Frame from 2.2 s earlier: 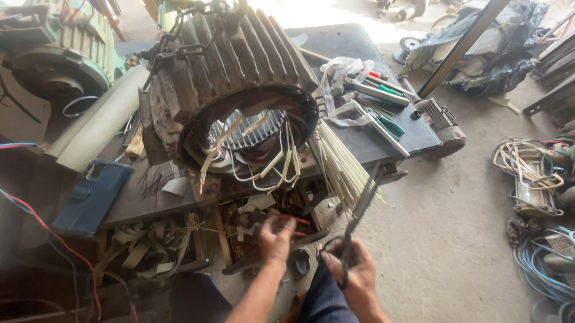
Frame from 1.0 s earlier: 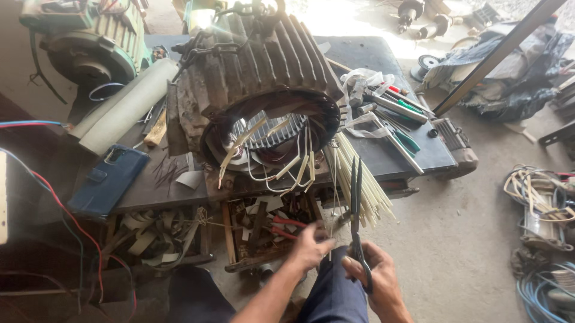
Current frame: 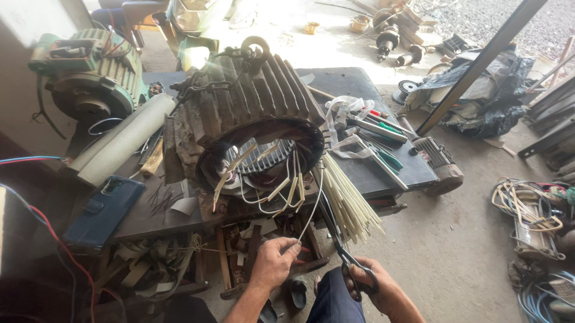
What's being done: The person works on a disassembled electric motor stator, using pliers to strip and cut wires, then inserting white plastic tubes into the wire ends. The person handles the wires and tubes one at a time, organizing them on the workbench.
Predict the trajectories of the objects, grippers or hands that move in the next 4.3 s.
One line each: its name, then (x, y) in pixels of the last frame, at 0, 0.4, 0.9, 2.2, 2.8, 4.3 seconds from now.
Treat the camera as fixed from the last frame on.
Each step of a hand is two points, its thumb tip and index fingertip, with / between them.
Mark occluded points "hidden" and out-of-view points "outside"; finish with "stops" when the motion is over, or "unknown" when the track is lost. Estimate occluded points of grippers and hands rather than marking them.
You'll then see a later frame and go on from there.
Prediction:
large black scissors: (339, 244) (333, 237) (330, 227) (302, 181) (304, 176) (307, 189)
thin white plastic tube: (310, 215) (295, 224) (238, 260) (220, 241) (197, 244) (193, 242)
left hand: (298, 245)/(299, 243) (291, 247)/(292, 239) (239, 259)/(245, 255) (248, 213)/(246, 209) (248, 211)/(246, 207) (253, 209)/(252, 205)
right hand: (349, 264)/(345, 271) (341, 269)/(342, 270) (311, 257)/(317, 239) (272, 209)/(283, 198) (273, 208)/(283, 197) (275, 199)/(285, 199)

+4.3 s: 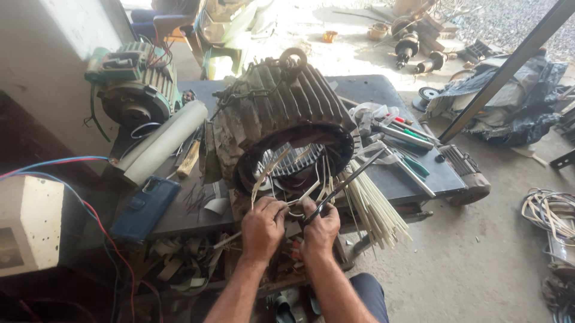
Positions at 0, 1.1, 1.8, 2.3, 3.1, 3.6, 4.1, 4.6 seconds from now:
large black scissors: (337, 191) (336, 183) (334, 181) (334, 181) (338, 213) (308, 249) (310, 246) (300, 256)
thin white plastic tube: (231, 238) (233, 233) (238, 236) (243, 242) (282, 218) (282, 215) (269, 211) (239, 233)
left hand: (286, 209)/(285, 205) (285, 208)/(288, 202) (285, 209)/(285, 202) (289, 214)/(292, 204) (287, 220)/(281, 214) (283, 218)/(280, 215) (269, 214)/(268, 211) (239, 224)/(252, 223)
right hand: (306, 199)/(315, 200) (303, 197)/(313, 196) (302, 197)/(313, 195) (303, 200)/(313, 197) (327, 246)/(330, 244) (326, 300)/(319, 293) (324, 299)/(321, 293) (305, 306)/(306, 294)

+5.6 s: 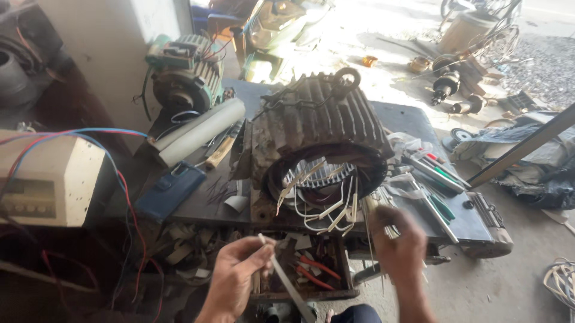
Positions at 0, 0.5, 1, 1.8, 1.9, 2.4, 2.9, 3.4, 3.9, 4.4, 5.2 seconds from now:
large black scissors: (381, 205) (381, 205) (381, 205) (381, 205) (381, 205) (381, 205) (381, 205) (381, 205) (381, 205) (394, 212) (404, 218)
thin white plastic tube: (279, 269) (327, 244) (348, 263) (333, 239) (324, 236) (317, 230) (317, 229) (315, 226) (313, 219) (307, 256) (278, 209)
cream-sleeved stator lead wire: (286, 191) (286, 191) (306, 196) (301, 194) (300, 195) (306, 196) (306, 196) (306, 196) (308, 197) (300, 195) (285, 191)
left hand: (268, 248)/(275, 248) (275, 211)/(272, 194) (314, 217)/(303, 209) (301, 210)/(312, 213) (296, 209)/(309, 211) (303, 210)/(311, 212) (303, 210)/(311, 211) (304, 210)/(311, 211) (305, 212)/(312, 212) (306, 228)/(304, 219) (275, 220)/(274, 217)
right hand: (376, 221)/(378, 209) (332, 262)/(328, 255) (354, 278)/(349, 269) (336, 246)/(339, 239) (328, 243)/(333, 238) (319, 237)/(322, 236) (319, 238)/(322, 238) (319, 233)/(321, 231) (316, 226)/(318, 219) (394, 222)/(395, 217) (401, 235)/(418, 227)

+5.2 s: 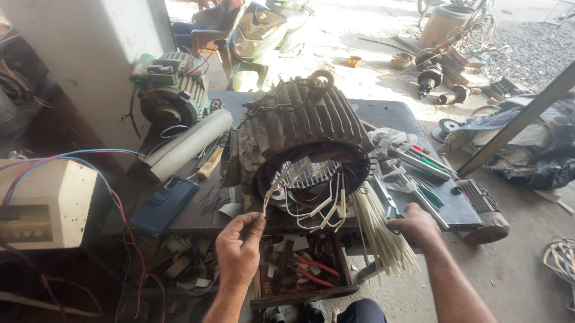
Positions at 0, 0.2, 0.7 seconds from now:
large black scissors: (391, 205) (412, 218) (297, 250)
left hand: (263, 219)/(262, 217) (254, 214)/(253, 210) (252, 215)/(251, 211)
right hand: (391, 223)/(407, 213) (412, 222)/(419, 211) (303, 309)/(303, 263)

